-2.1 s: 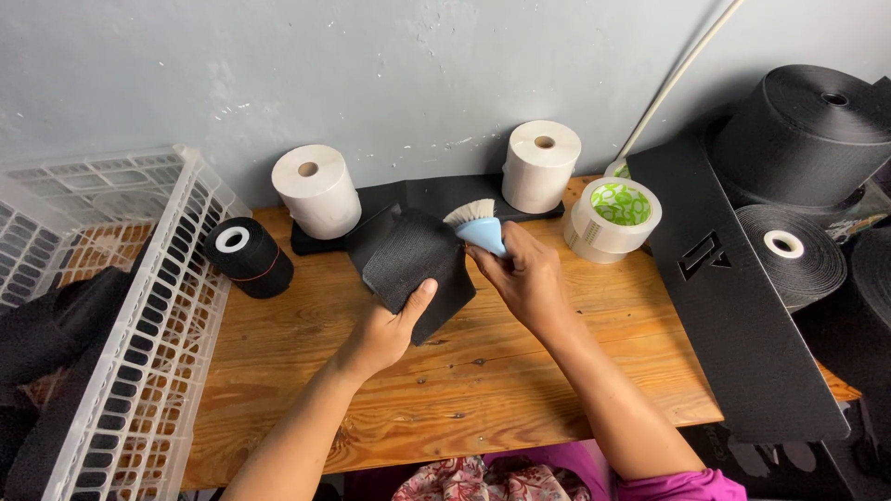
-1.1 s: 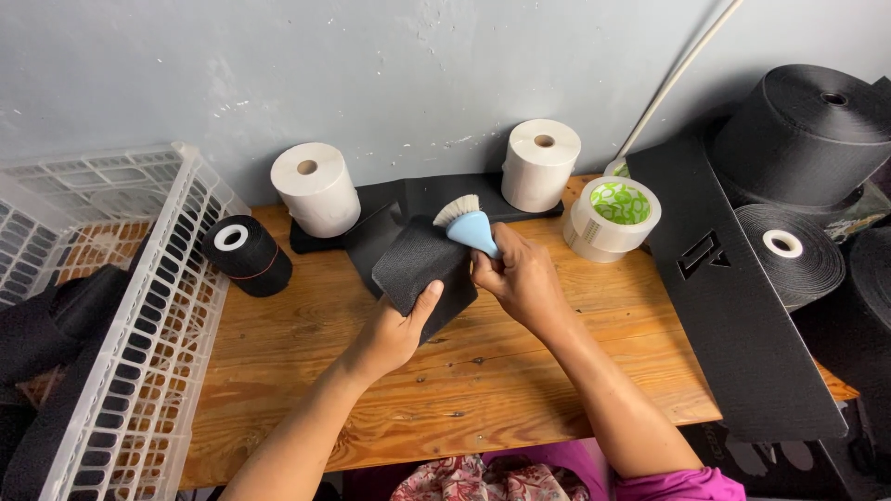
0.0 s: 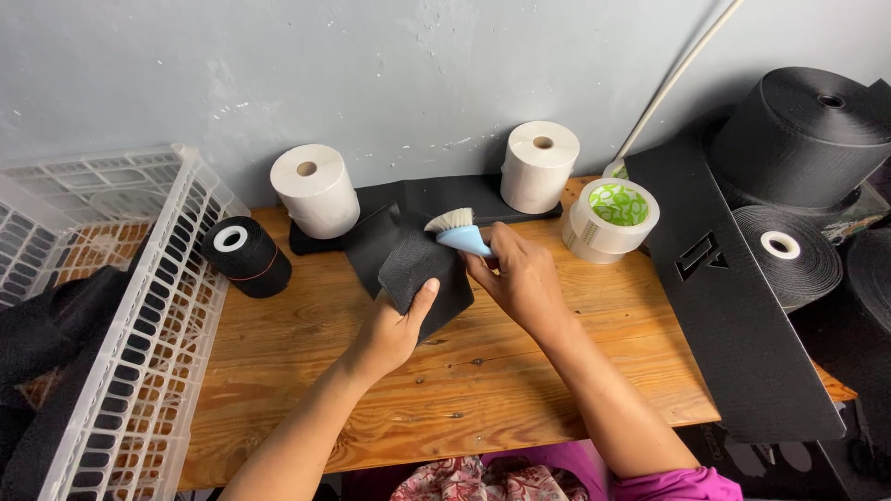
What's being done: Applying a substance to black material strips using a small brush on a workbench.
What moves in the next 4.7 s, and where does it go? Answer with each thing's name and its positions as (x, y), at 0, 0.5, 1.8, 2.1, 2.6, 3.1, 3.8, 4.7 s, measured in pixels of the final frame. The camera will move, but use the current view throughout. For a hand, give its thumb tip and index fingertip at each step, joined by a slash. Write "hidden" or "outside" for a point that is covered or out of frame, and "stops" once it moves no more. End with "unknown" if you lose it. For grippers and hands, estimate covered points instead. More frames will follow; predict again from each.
black fabric strip: (412, 264) (409, 261) (413, 265) (413, 263) (394, 255) (398, 258) (367, 236) (360, 228)
small light blue brush: (468, 239) (470, 237) (457, 233) (470, 226) (471, 229) (463, 234) (477, 305) (462, 462)
left hand: (441, 267)/(443, 265) (435, 266)/(441, 259) (449, 268)/(450, 259) (442, 267)/(443, 256) (410, 264)/(409, 246) (418, 270)/(418, 248) (382, 243)/(375, 220) (367, 240)/(372, 216)
right hand: (471, 251)/(483, 250) (472, 255)/(483, 256) (472, 250)/(475, 247) (485, 244)/(487, 243) (472, 252)/(482, 249) (467, 250)/(475, 250) (499, 334)/(511, 346) (479, 479)/(460, 464)

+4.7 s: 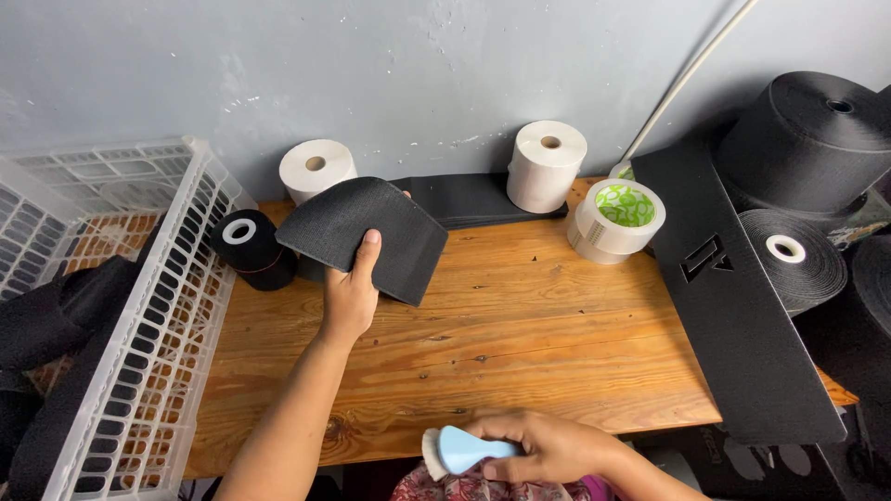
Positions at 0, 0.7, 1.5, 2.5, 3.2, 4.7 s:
black fabric strip: (368, 223) (362, 219) (322, 168) (106, 151) (124, 129) (378, 150)
small light blue brush: (471, 449) (441, 440) (581, 320) (515, 277) stops
left hand: (374, 235)/(379, 211) (371, 234)/(368, 215) (335, 181)/(330, 154) (88, 182)/outside (162, 161)/(67, 125) (390, 165)/(380, 133)
right hand: (482, 472)/(462, 457) (460, 437)/(423, 417) (494, 326)/(497, 308) (435, 196)/(437, 193) (427, 241)/(427, 251) (456, 158)/(463, 156)

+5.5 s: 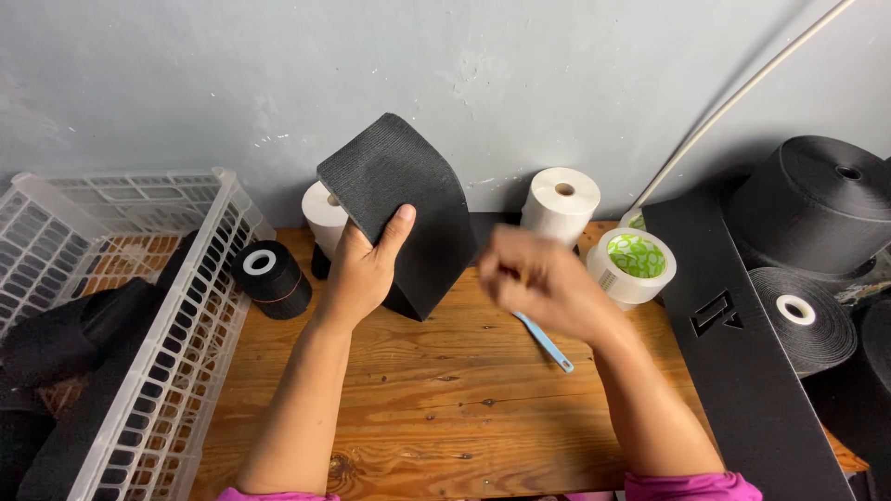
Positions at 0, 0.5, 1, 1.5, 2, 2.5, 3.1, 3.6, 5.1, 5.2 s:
black fabric strip: (404, 195) (396, 193) (411, 203) (423, 214) (409, 207) (462, 258) (534, 203) (492, 214) (458, 180) (454, 176)
left hand: (409, 207)/(399, 181) (403, 207)/(390, 178) (414, 213)/(405, 185) (423, 216)/(415, 192) (402, 209)/(398, 182) (456, 259)/(462, 269) (391, 289)/(351, 284) (346, 226)/(331, 221) (432, 196)/(438, 179) (427, 191)/(433, 163)
right hand: (480, 284)/(482, 291) (490, 214)/(493, 205) (473, 208)/(478, 210) (470, 221)/(478, 224) (492, 303)/(505, 318) (517, 263)/(503, 166) (679, 121)/(699, 143) (650, 178)/(666, 150) (507, 341)/(514, 302) (512, 323)/(517, 297)

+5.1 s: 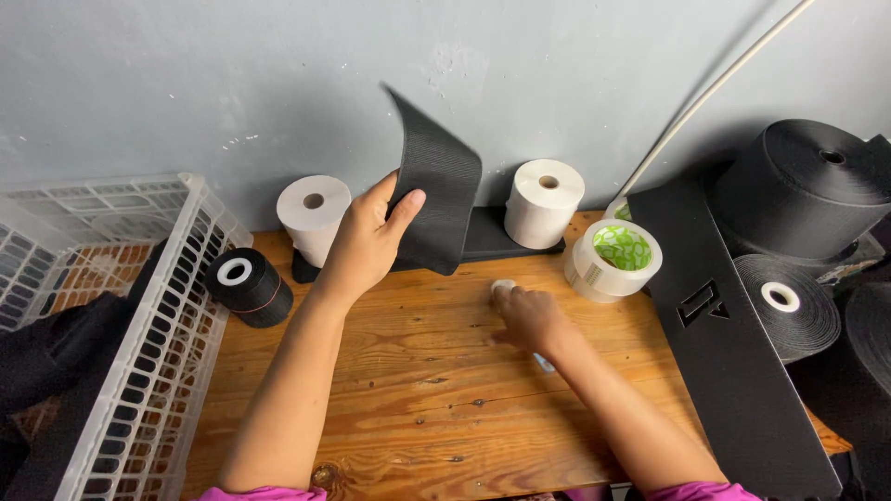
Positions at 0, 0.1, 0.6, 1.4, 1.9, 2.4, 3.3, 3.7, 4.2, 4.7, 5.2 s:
black fabric strip: (439, 181) (434, 178) (386, 135) (388, 99) (197, 143) (444, 193) (456, 189) (453, 215) (479, 222) (438, 229) (447, 231)
small light blue brush: (529, 341) (517, 340) (559, 246) (467, 349) (479, 350) stops
left hand: (413, 199)/(419, 180) (406, 194)/(412, 164) (363, 162)/(369, 127) (327, 54)/outside (20, 135)/outside (411, 167)/(432, 109) (351, 178)/(348, 174) (423, 195)/(435, 188) (483, 261)/(474, 205) (503, 248)/(489, 189) (509, 232)/(497, 204)
right hand: (497, 337)/(503, 299) (501, 320)/(506, 292) (573, 293)/(580, 243) (484, 361)/(461, 356) (389, 256)/(396, 224) (570, 144)/(483, 148) (594, 173)/(605, 153) (528, 199)/(525, 184) (515, 210)/(514, 196) (502, 208)/(517, 182) (510, 207)/(529, 169)

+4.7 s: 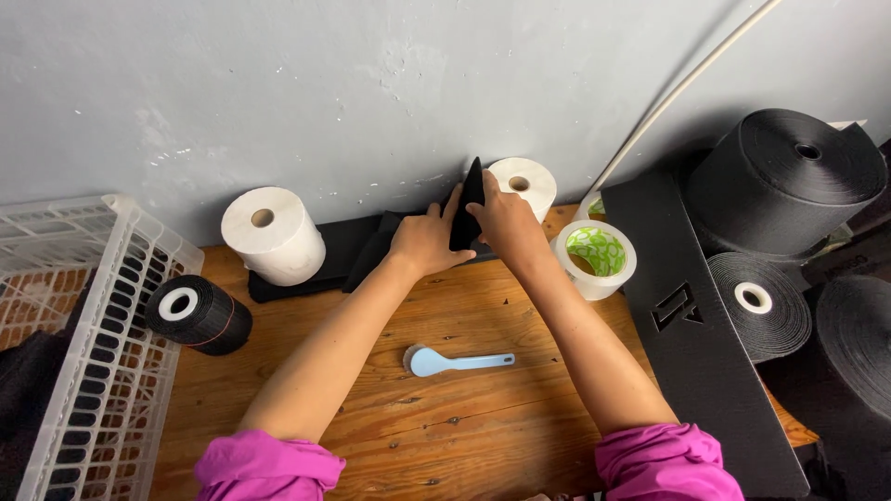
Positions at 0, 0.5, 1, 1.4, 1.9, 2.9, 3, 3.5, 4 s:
black fabric strip: (404, 234) (413, 236) (411, 238) (411, 238) (419, 238) stops
white label roll: (521, 198) (521, 198) (521, 198) (518, 203) (546, 190) (553, 171) (550, 172) (537, 177) (518, 190)
left hand: (473, 250)/(456, 187) (478, 234)/(466, 203) (486, 241)/(471, 193) (486, 241)/(474, 192) (496, 247)/(486, 198) (502, 250)/(500, 221) (507, 252)/(509, 220) (506, 254)/(503, 226) (505, 256)/(484, 237)
right hand: (469, 210)/(485, 180) (477, 208)/(496, 166) (498, 226)/(527, 192) (500, 221)/(515, 184) (536, 207)/(561, 172) (550, 186)/(586, 151) (548, 187)/(583, 153) (528, 197)/(560, 159) (509, 213)/(533, 175)

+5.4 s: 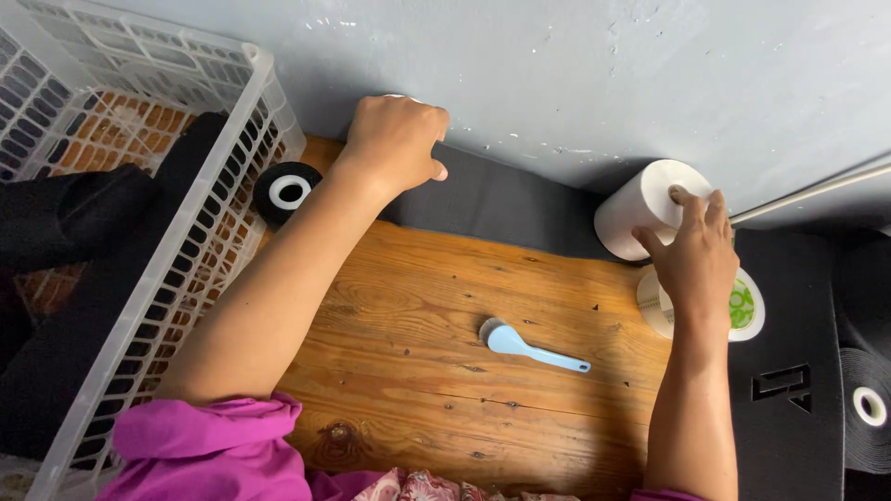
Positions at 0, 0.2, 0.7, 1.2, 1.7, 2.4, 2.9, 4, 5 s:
black fabric strip: (494, 199) (495, 193) (500, 193) (464, 193) (464, 213) (448, 213) (469, 204) (484, 208) (500, 194)
white label roll: (394, 118) (394, 118) (394, 118) (394, 118) (388, 140) (393, 117) (518, 106) (454, 158) (395, 145)
left hand: (440, 174)/(433, 141) (434, 161)/(439, 138) (407, 176)/(409, 125) (415, 190)/(404, 184) (397, 202)/(385, 197) (392, 203)/(372, 196) (375, 160)/(357, 145) (368, 161)/(350, 156) (317, 110)/(328, 87)
right hand: (638, 234)/(678, 193) (611, 212)/(644, 171) (446, 241)/(457, 201) (483, 176)/(482, 172) (430, 162)/(381, 125) (387, 141)/(398, 92) (530, 149)/(564, 81) (436, 181)/(459, 134) (383, 173)/(401, 127)

